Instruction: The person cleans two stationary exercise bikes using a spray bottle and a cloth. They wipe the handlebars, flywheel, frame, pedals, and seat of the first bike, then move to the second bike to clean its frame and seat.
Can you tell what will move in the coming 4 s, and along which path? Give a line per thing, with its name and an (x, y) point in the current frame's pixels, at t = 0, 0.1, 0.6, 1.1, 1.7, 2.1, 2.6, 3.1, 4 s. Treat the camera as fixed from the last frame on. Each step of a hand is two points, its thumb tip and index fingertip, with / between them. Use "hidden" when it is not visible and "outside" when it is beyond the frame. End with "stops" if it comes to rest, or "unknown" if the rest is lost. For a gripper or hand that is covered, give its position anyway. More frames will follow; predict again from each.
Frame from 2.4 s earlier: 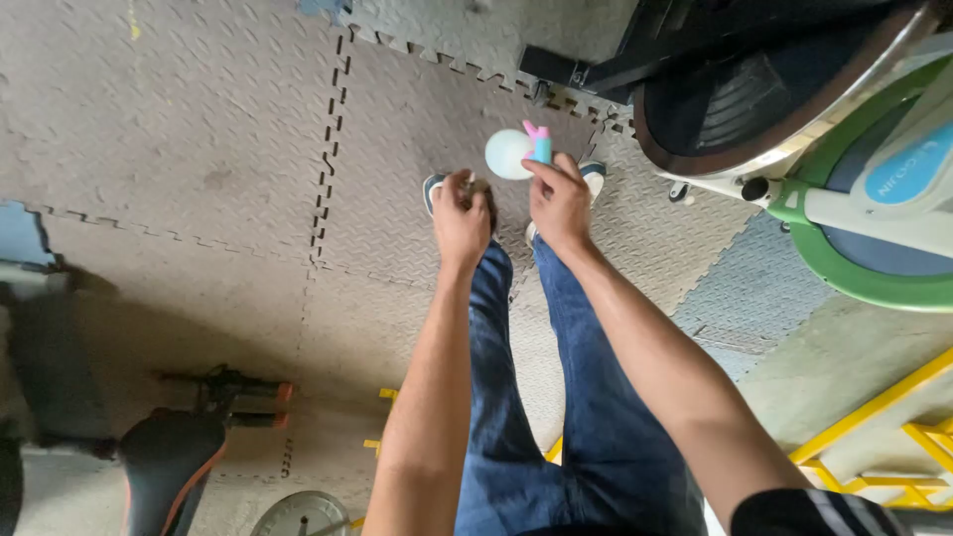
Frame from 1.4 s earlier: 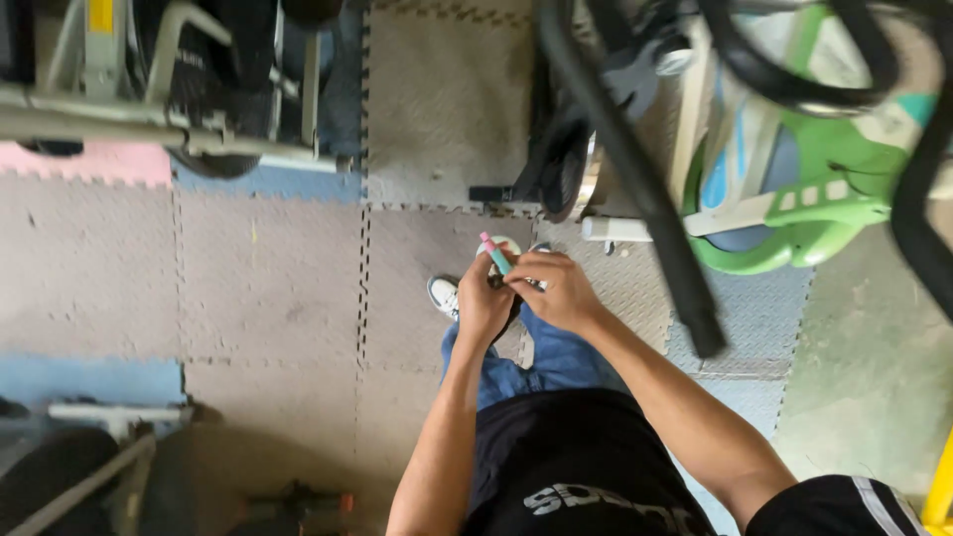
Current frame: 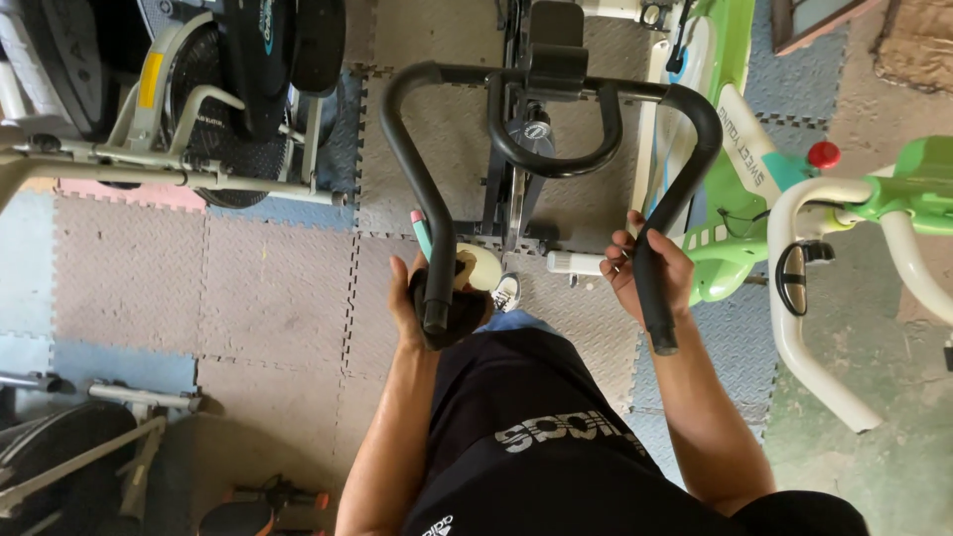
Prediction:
white spray bottle with teal and pink nozzle: (465, 262) (470, 262) (492, 235) (453, 216) (322, 150) (215, 98) (211, 114) (279, 191) (422, 241)
brown and red cleaning cloth: (454, 310) (456, 309) (467, 301) (434, 273) (298, 195) (194, 143) (213, 165) (292, 239) (448, 290)
black exercise bike with red seat: (533, 119) (534, 116) (530, 116) (514, 93) (455, 63) (420, 52) (436, 64) (434, 167) (434, 167)
left hand: (395, 261)/(446, 242) (398, 257)/(445, 247) (417, 244)/(453, 231) (386, 218)/(422, 206) (242, 134)/(282, 129) (137, 83)/(185, 88) (153, 98)/(186, 93) (268, 176)/(286, 175) (442, 251)/(431, 229)
right hand: (654, 234)/(634, 216) (651, 232)/(635, 212) (649, 230)/(640, 220) (629, 208)/(620, 196) (499, 168)/(496, 162) (410, 149)/(413, 148) (408, 161)/(410, 156) (444, 176)/(402, 164) (458, 281)/(443, 255)

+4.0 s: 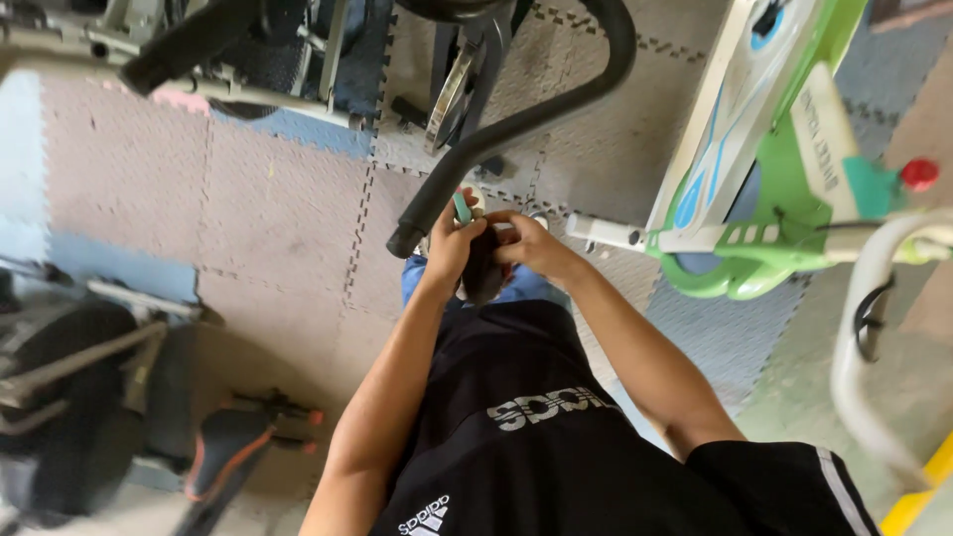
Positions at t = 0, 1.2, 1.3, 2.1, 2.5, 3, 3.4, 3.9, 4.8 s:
white spray bottle with teal and pink nozzle: (465, 210) (473, 230) (474, 226) (509, 212) (518, 210) (517, 197) stops
brown and red cleaning cloth: (482, 265) (519, 267) (528, 263) (497, 239) (494, 247) (495, 225) (485, 139) (460, 93) (450, 134)
left hand: (482, 221)/(472, 193) (473, 197)/(468, 188) (475, 193)/(468, 182) (489, 235)/(499, 214) (483, 238)/(494, 215) (492, 213)/(504, 190) (471, 128)/(480, 116) (463, 82)/(449, 61) (418, 180)/(415, 167)
right hand: (497, 258)/(482, 225) (534, 268)/(529, 252) (541, 264)/(532, 248) (502, 207)/(505, 211) (504, 221)/(506, 221) (517, 209)/(526, 215) (478, 140)/(488, 143) (456, 101)/(466, 84) (444, 134)/(450, 128)

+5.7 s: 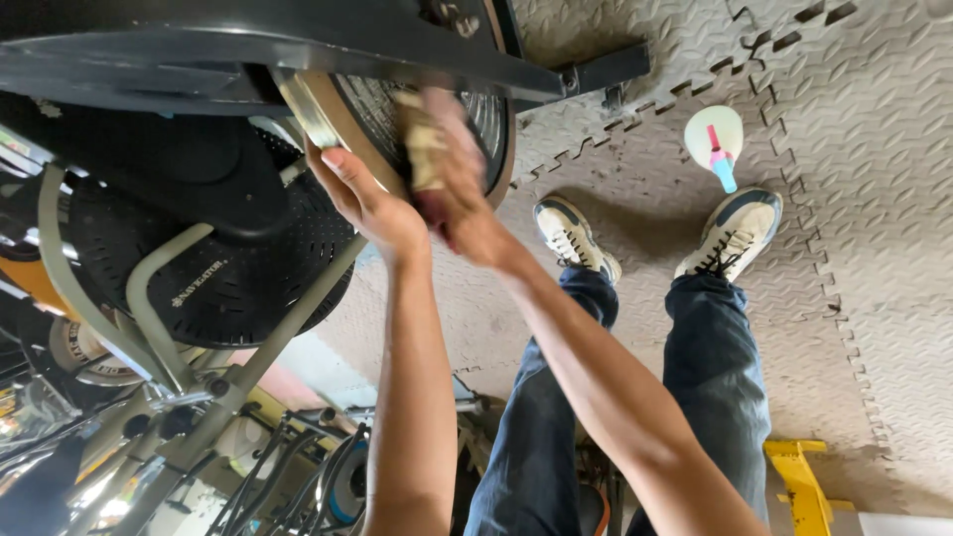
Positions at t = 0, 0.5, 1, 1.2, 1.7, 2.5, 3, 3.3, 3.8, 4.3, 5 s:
brown and red cleaning cloth: (429, 149) (485, 136) (471, 148) (392, 141) (478, 160) (478, 152) (365, 147) (481, 150) (435, 135) (354, 94) (490, 75)
left hand: (326, 156)/(308, 115) (362, 181)/(361, 167) (501, 226)/(494, 215) (400, 209)/(393, 195) (310, 131)/(281, 93) (425, 224)/(400, 210) (343, 206)/(325, 171) (343, 168)/(309, 145) (342, 177)/(317, 143) (355, 163)/(260, 143) (460, 176)/(445, 153)
right hand: (430, 188)/(414, 139) (485, 166)/(489, 131) (459, 170)/(446, 152) (402, 179)/(385, 123) (478, 193)/(477, 144) (482, 165)/(481, 140) (365, 163)/(343, 105) (441, 163)/(431, 123) (431, 164)/(418, 100) (381, 96)/outside (485, 106)/(495, 56)

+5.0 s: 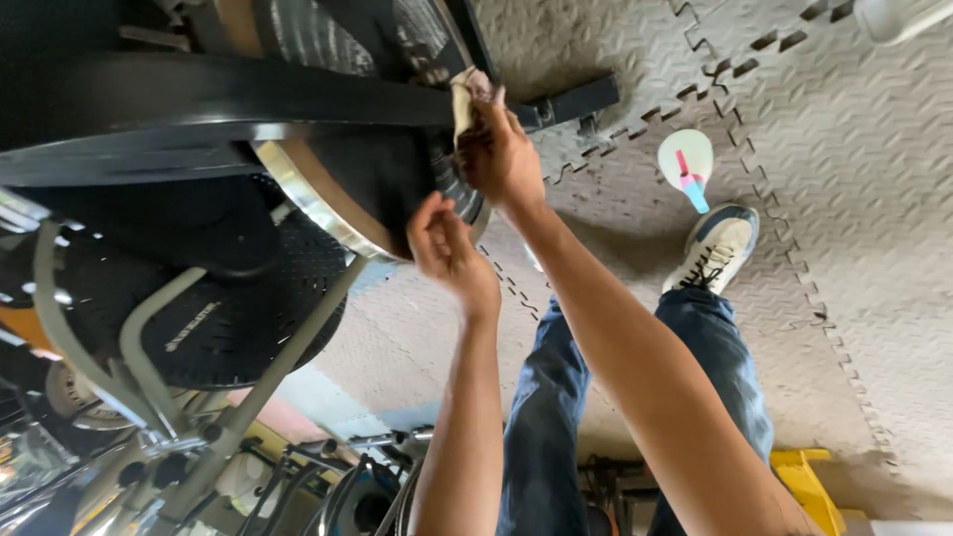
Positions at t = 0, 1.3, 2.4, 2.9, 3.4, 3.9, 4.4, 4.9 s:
white spray bottle with teal and pink nozzle: (686, 164) (686, 164) (686, 164) (686, 164) (698, 176) (765, 281) outside outside
brown and red cleaning cloth: (474, 116) (586, 98) (604, 101) (616, 165) (709, 232) (804, 403) outside hidden
left hand: (449, 214)/(433, 194) (573, 177)/(537, 150) (571, 189)/(544, 163) (597, 212)/(573, 179) (661, 266)/(638, 232) (732, 354)/(715, 301) outside unknown
right hand: (470, 145)/(478, 98) (574, 133)/(557, 105) (611, 132)/(578, 98) (644, 158)/(638, 154) (708, 210)/(717, 221) (801, 390)/(807, 380) outside unknown

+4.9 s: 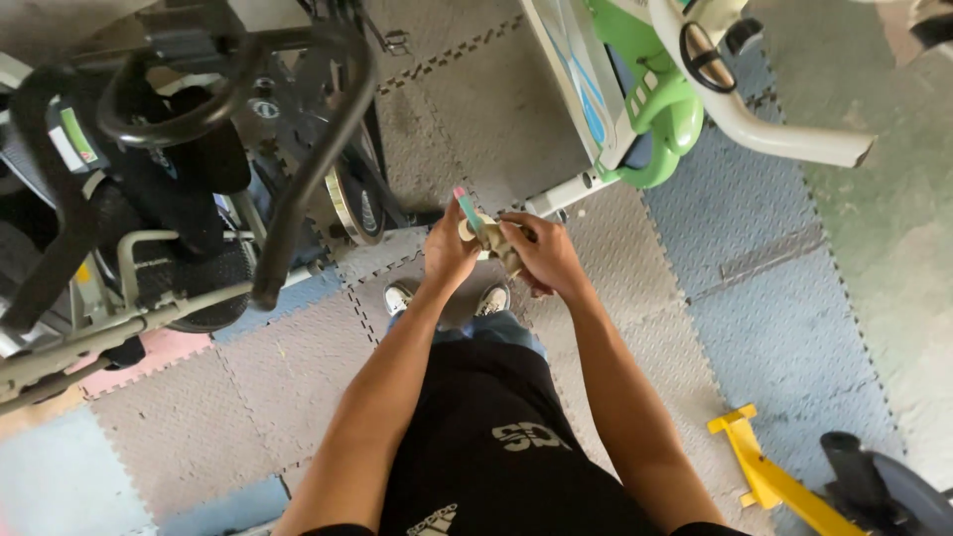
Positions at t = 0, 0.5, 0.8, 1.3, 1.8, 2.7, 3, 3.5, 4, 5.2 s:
white spray bottle with teal and pink nozzle: (471, 220) (492, 144) (492, 16) outside outside outside outside outside outside outside
brown and red cleaning cloth: (509, 253) (531, 195) (524, 99) outside outside outside outside outside outside outside
black exercise bike with red seat: (290, 119) (290, 119) (290, 119) (290, 119) (290, 119) (290, 119) (290, 119) (304, 47) (306, 44) (275, 77)
left hand: (481, 240)/(464, 196) (502, 148)/(480, 115) (508, 18)/outside outside outside outside outside outside outside outside
right hand: (505, 230)/(503, 222) (544, 159)/(535, 169) (534, 54)/(536, 49) outside outside outside outside outside outside outside

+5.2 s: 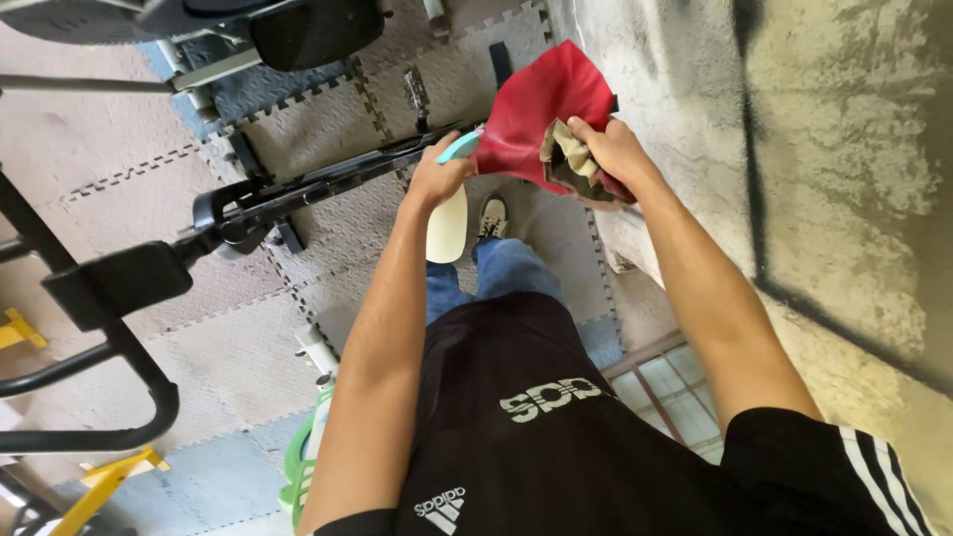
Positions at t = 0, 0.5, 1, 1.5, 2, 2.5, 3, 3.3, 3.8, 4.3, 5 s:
white spray bottle with teal and pink nozzle: (447, 217) (379, 301) (348, 357) (309, 356) (336, 345) (339, 332) (324, 341) (322, 352) (315, 373) (333, 373) (326, 362)
brown and red cleaning cloth: (578, 164) (490, 180) (326, 319) (314, 316) (261, 227) (254, 199) (301, 192) (284, 221) (255, 286) (265, 274) (309, 219)
black exercise bike with red seat: (335, 182) (324, 189) (323, 229) stops
left hand: (465, 169)/(467, 159) (356, 246)/(336, 223) (302, 330)/(304, 316) (274, 333)/(286, 324) (310, 334)/(308, 326) (317, 322)/(314, 318) (304, 331)/(299, 327) (302, 343)/(296, 338) (295, 361)/(292, 355) (316, 362)/(315, 356) (312, 350)/(311, 343)
right hand: (574, 120)/(593, 149) (473, 144)/(490, 132) (330, 331)/(313, 297) (323, 324)/(313, 306) (266, 245)/(240, 253) (271, 223)/(260, 219) (309, 212)/(298, 211) (300, 240)/(281, 246) (227, 265)/(226, 272) (241, 254)/(243, 259) (322, 231)/(303, 229)

